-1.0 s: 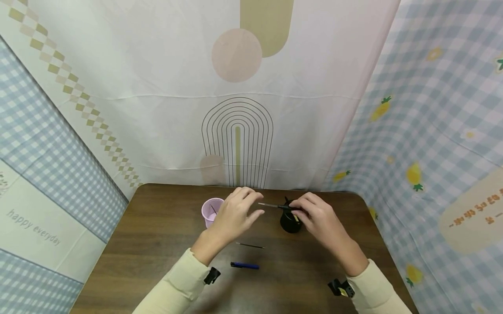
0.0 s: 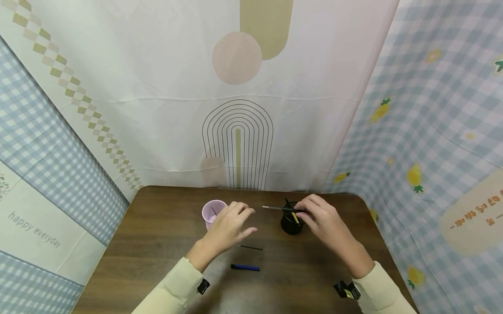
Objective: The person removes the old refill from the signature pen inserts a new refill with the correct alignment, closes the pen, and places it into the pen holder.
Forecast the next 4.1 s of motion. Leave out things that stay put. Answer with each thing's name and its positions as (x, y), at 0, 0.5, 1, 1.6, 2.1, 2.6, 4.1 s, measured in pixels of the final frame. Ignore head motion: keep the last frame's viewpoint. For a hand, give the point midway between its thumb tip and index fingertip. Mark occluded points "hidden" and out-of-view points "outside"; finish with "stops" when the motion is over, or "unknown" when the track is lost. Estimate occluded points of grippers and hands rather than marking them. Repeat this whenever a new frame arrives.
blue pen barrel: (245, 267) (245, 267) (245, 267) (245, 267) (249, 268) (251, 267) (247, 249)
left hand: (257, 221) (253, 233) (252, 249) (252, 261) (250, 266) (249, 265) (245, 249)

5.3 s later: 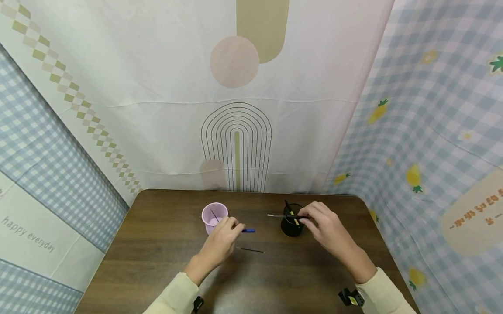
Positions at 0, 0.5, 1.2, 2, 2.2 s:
blue pen barrel: (244, 230) (246, 225) (251, 219) (253, 217) (254, 217)
left hand: (243, 229) (245, 222) (248, 217) (250, 216) (252, 216)

